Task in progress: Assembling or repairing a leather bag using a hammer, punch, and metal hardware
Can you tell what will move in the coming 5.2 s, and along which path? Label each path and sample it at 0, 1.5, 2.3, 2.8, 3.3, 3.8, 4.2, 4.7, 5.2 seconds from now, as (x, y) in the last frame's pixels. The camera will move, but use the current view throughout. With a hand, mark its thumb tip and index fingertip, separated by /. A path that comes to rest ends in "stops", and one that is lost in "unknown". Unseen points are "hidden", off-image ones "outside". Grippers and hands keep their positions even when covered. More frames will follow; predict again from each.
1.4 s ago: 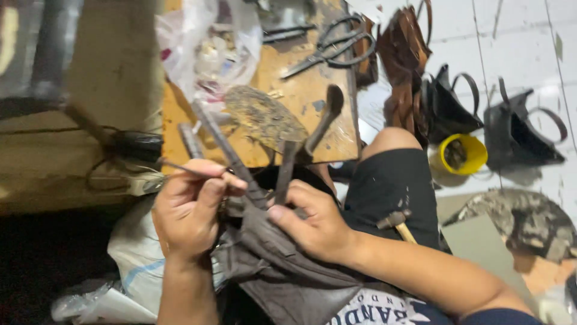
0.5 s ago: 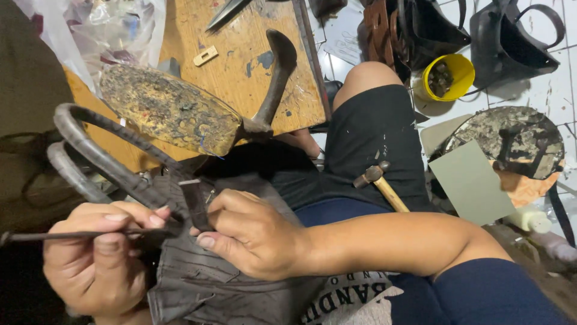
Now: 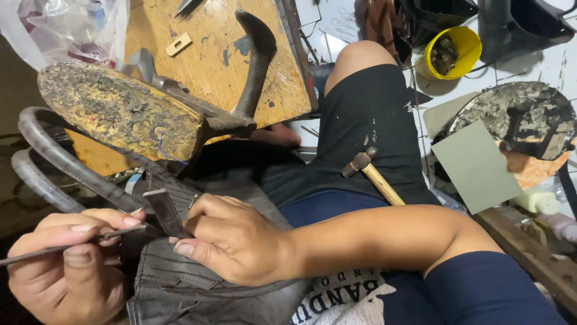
dark brown leather handbag: (198, 275) (208, 275) (243, 238) (234, 300) (217, 285) (221, 287) (241, 274) (223, 287) (218, 282)
long metal nail punch: (72, 246) (65, 239) (75, 217) (63, 221) (36, 181) (69, 174) (72, 189) (88, 181) (93, 179)
left hand: (80, 250)/(84, 234) (72, 246)/(75, 233) (61, 217)/(93, 217) (82, 213)/(80, 204) (49, 185)/(71, 162) (84, 178)/(106, 158) (110, 186)/(107, 169) (110, 171)/(113, 158) (124, 165)/(125, 156)
right hand: (181, 249)/(179, 242) (180, 246)/(180, 240) (201, 248)/(199, 235) (191, 229)/(204, 233) (194, 203)/(214, 219) (184, 187)/(185, 201) (198, 175)/(222, 202) (199, 175)/(224, 203) (186, 172)/(222, 201)

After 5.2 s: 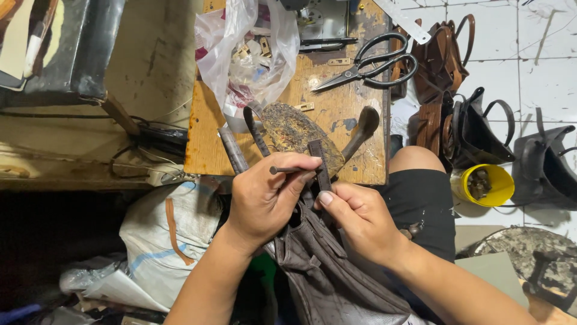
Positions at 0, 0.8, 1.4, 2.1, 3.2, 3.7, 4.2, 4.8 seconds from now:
dark brown leather handbag: (325, 269) (327, 267) (323, 269) (320, 290) (313, 291) (323, 284) (325, 281) (314, 291)
long metal nail punch: (290, 170) (292, 171) (299, 172) (315, 178) (302, 168) (292, 167) stops
wooden-handled ball-peen hammer: (410, 232) (410, 232) (409, 246) (476, 211) (372, 192) (377, 196) (375, 197) (381, 195)
left hand: (312, 169)/(317, 164) (312, 169)/(316, 167) (311, 175)/(317, 166) (309, 181)/(322, 174) (309, 179)/(309, 163) (306, 173)/(311, 165) (307, 173)/(311, 165) (307, 179)/(319, 172)
right hand: (319, 188)/(331, 217) (320, 190)/(330, 218) (401, 253)/(423, 258) (472, 255)/(473, 213) (390, 236)/(392, 205) (390, 231)/(397, 201) (388, 231)/(396, 200) (427, 249)/(462, 215)

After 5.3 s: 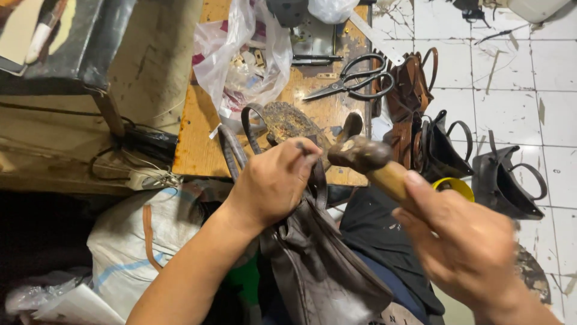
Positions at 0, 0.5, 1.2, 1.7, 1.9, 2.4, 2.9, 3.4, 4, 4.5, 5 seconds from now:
dark brown leather handbag: (317, 264) (324, 253) (329, 252) (323, 259) (322, 260) (326, 258) (326, 261) (319, 270) (333, 258) (332, 255) (330, 252)
long metal nail punch: (303, 149) (301, 150) (305, 153) (317, 155) (322, 157) (302, 144) (296, 150) (279, 162) (302, 150) (292, 145) (294, 151)
wooden-handled ball-peen hammer: (386, 176) (371, 185) (370, 185) (386, 184) (452, 201) (371, 183) (376, 152) (350, 154) (369, 148) (414, 175) (395, 184)
left hand: (314, 162)/(316, 154) (312, 156)/(318, 148) (312, 155)/(319, 148) (316, 156)/(327, 150) (317, 154)/(324, 150) (311, 154)/(313, 146) (310, 156)/(317, 149) (295, 159)/(300, 155) (314, 154)/(321, 149) (308, 151)/(315, 148) (307, 155)/(314, 148)
right hand: (400, 214)/(410, 181) (382, 220)/(389, 185) (383, 218)/(391, 184) (428, 235)/(440, 186) (427, 222)/(451, 186) (381, 218)/(391, 186) (324, 191)/(348, 180) (309, 198)/(329, 188) (327, 193)/(346, 182) (381, 201)/(393, 201) (381, 209)/(384, 206)

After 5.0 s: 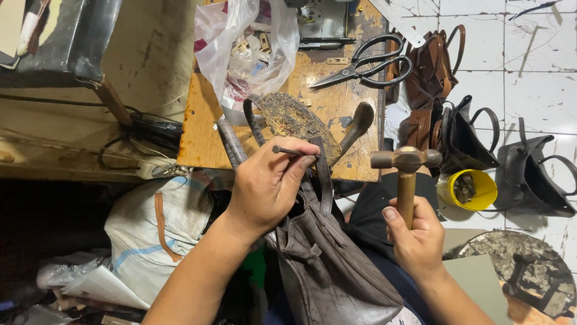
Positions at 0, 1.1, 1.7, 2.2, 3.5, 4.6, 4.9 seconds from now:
dark brown leather handbag: (326, 264) (330, 266) (315, 282) (317, 283) (326, 275) (311, 284) (314, 287)
long metal nail punch: (290, 152) (305, 160) (302, 157) (300, 154) (293, 169) (309, 171) (313, 172)
wooden-handled ball-peen hammer: (406, 182) (410, 180) (429, 193) (376, 193) (374, 198) (465, 237) (390, 200)
left hand: (305, 157)/(313, 149) (313, 161)/(321, 152) (315, 170)/(320, 160) (308, 164)/(310, 155) (308, 174)/(314, 164) (311, 177)/(321, 168) (313, 177)/(318, 168)
right hand: (390, 209)/(394, 206) (404, 213)/(404, 199) (435, 241)/(452, 184) (389, 234)/(404, 197) (379, 230)/(394, 195) (438, 255)/(459, 223) (398, 241)/(413, 209)

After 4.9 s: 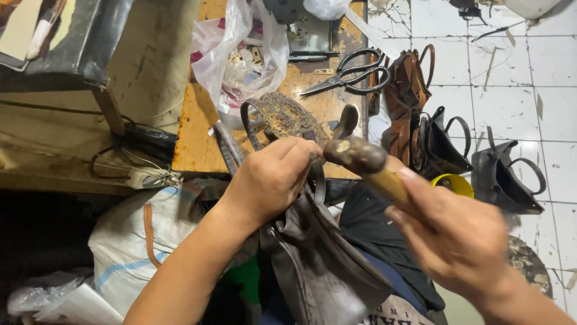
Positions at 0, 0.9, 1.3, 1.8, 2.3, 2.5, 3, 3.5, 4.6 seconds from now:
dark brown leather handbag: (317, 260) (322, 250) (323, 245) (320, 249) (311, 257) (313, 259) (315, 251) stops
long metal nail punch: (313, 156) (292, 147) (292, 148) (309, 157) (319, 158) (311, 158) (293, 140) (291, 143) (315, 152)
wooden-handled ball-peen hammer: (381, 178) (360, 182) (361, 184) (383, 173) (420, 194) (389, 176) (360, 178) (360, 177) (405, 171)
left hand: (313, 161)/(317, 153) (304, 154)/(310, 145) (306, 153)/(310, 146) (310, 156)/(318, 148) (309, 158)/(317, 155) (309, 157)/(316, 150) (306, 151)/(309, 146) (302, 150)/(308, 143) (309, 151)/(319, 146)
right hand: (391, 215)/(402, 181) (369, 211)/(378, 180) (369, 210)/(379, 179) (390, 213)/(407, 175) (429, 217)/(446, 183) (395, 207)/(407, 169) (369, 209)/(378, 177) (370, 206)/(378, 175) (403, 211)/(426, 179)

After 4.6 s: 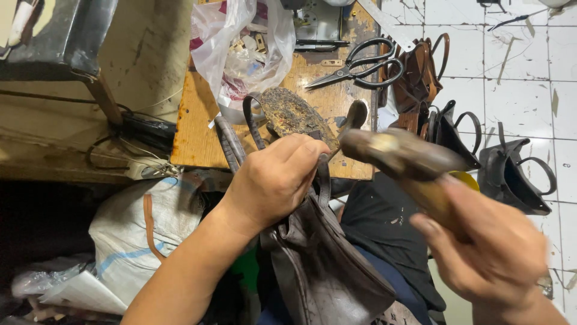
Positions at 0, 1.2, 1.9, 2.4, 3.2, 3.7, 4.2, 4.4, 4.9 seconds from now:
dark brown leather handbag: (321, 262) (321, 259) (323, 257) (321, 262) (324, 266) (323, 265) (318, 270) (322, 277) (305, 288)
long metal nail punch: (323, 158) (293, 143) (297, 147) (330, 153) (298, 146) (284, 147) (283, 147) (273, 147) (252, 162)
wooden-handled ball-peen hammer: (419, 181) (368, 179) (369, 179) (485, 186) (424, 151) (367, 170) (365, 172) (365, 159) (365, 159)
left hand: (317, 157)/(327, 151) (307, 151)/(314, 143) (310, 152)/(316, 144) (316, 155)/(326, 146) (306, 155)/(308, 144) (300, 151)/(306, 145) (298, 150)/(307, 146) (294, 152)/(310, 149) (286, 178)/(264, 185)
right hand: (414, 223)/(442, 192) (377, 211)/(388, 177) (377, 211)/(388, 179) (452, 215)/(480, 177) (425, 192)/(451, 157) (379, 191)/(377, 182) (370, 177)/(380, 159) (332, 175)/(330, 159) (308, 192)/(301, 189)

